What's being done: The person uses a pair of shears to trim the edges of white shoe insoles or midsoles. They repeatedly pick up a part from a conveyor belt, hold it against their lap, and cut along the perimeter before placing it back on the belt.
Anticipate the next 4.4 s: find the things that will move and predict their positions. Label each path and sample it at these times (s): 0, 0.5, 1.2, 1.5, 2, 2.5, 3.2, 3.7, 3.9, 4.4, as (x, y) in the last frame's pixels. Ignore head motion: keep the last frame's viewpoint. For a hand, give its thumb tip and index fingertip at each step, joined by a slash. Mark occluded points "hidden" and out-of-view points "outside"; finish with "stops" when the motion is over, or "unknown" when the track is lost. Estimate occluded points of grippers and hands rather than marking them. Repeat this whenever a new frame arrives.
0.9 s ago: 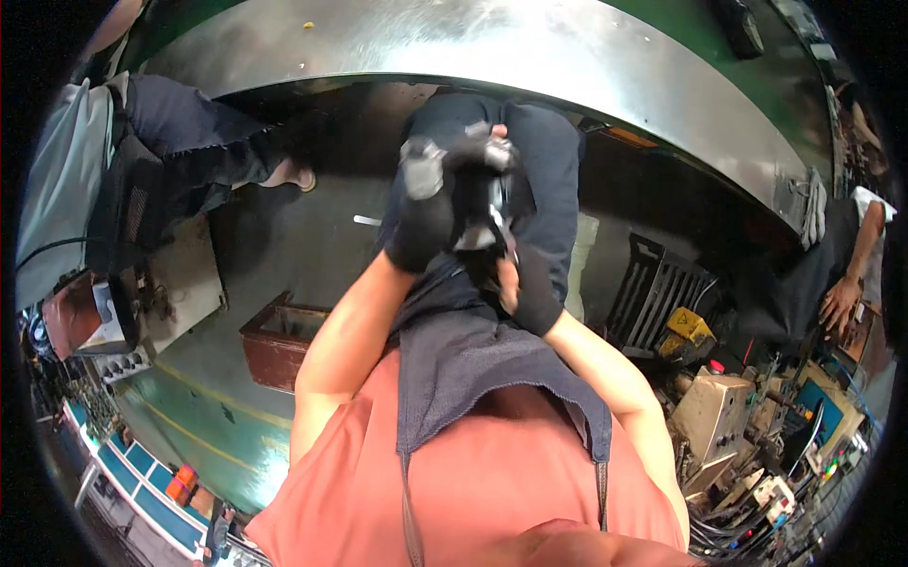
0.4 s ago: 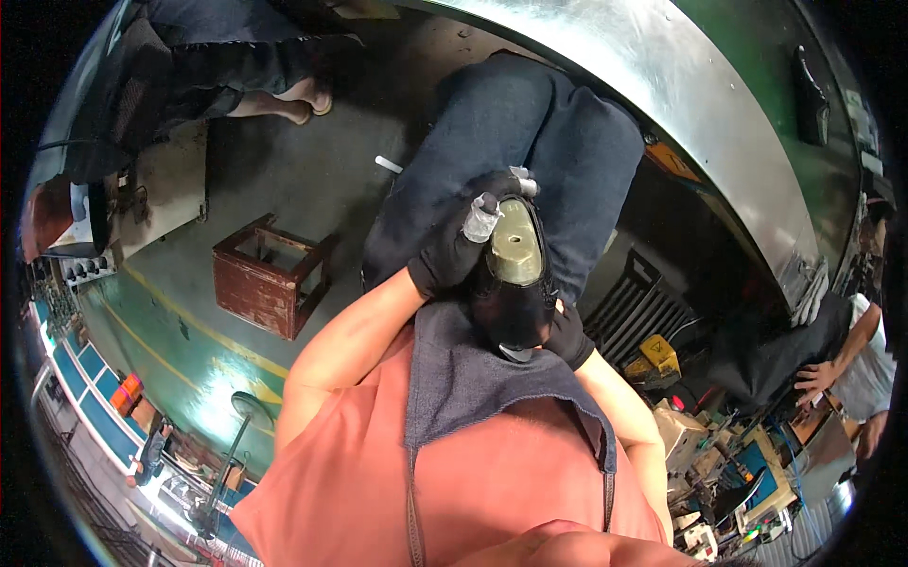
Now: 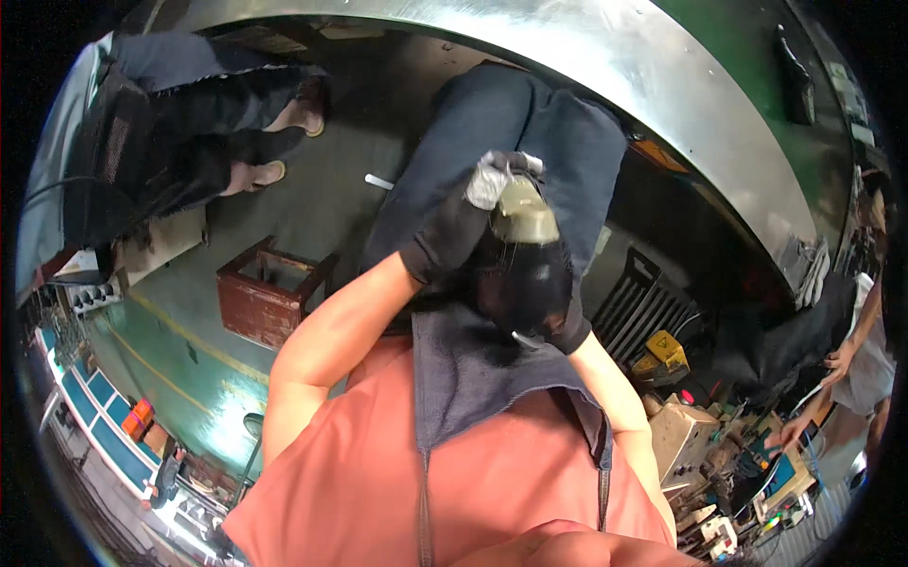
black shoe on a last with white insole: (522, 255) (515, 189) (546, 172) (536, 173) (527, 181) (533, 186) (528, 195) (534, 182) (556, 187) (529, 166)
metal lasting pliers: (528, 340) (567, 166) (558, 196) (561, 186) (558, 188) (560, 251) (555, 226) (585, 254) (553, 239) (542, 202)
left hand: (499, 164)/(533, 167) (514, 161)/(502, 122) (533, 205)/(501, 147) (524, 182)/(499, 130) (522, 179)/(502, 125) (492, 210)/(493, 204) (469, 267)/(461, 192) (481, 204)/(488, 178) (521, 243)/(506, 183) (498, 189)/(491, 168)
right hand: (517, 301)/(519, 269) (591, 165)/(554, 188) (574, 215)/(600, 220) (568, 204)/(593, 194) (581, 219)/(616, 222) (562, 278)/(565, 288) (558, 253)/(561, 261) (588, 287)/(582, 301) (566, 265)/(581, 270) (559, 219)/(585, 208)

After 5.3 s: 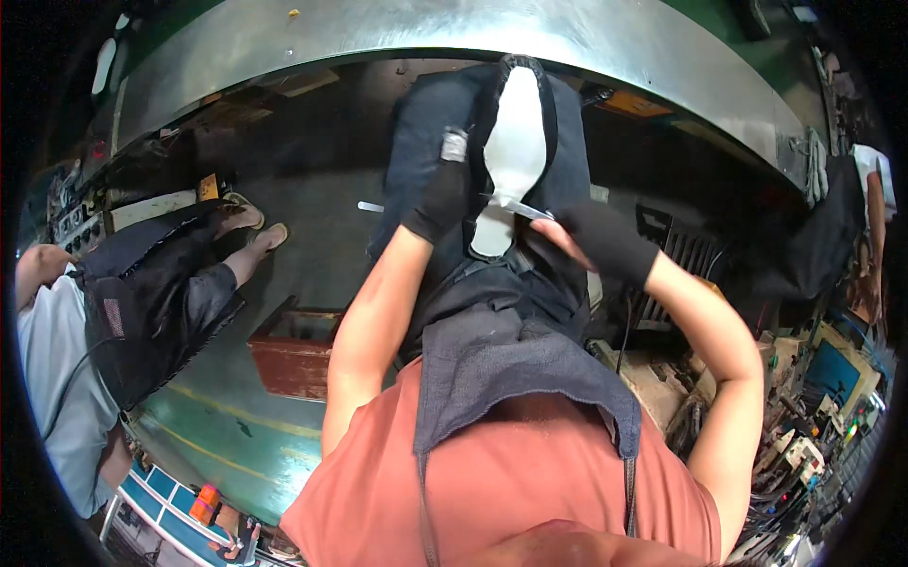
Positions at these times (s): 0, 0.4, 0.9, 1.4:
black shoe on a last with white insole: (511, 159) (534, 159) (531, 157) (542, 157)
metal lasting pliers: (525, 210) (547, 183) (539, 190) (555, 218)
left hand: (487, 164)/(483, 141) (492, 151)/(495, 146) (491, 154)/(500, 142) (527, 176)/(499, 132)
right hand: (536, 230)/(563, 235) (567, 211)/(588, 210) (551, 224)/(568, 219) (585, 244)/(612, 237)

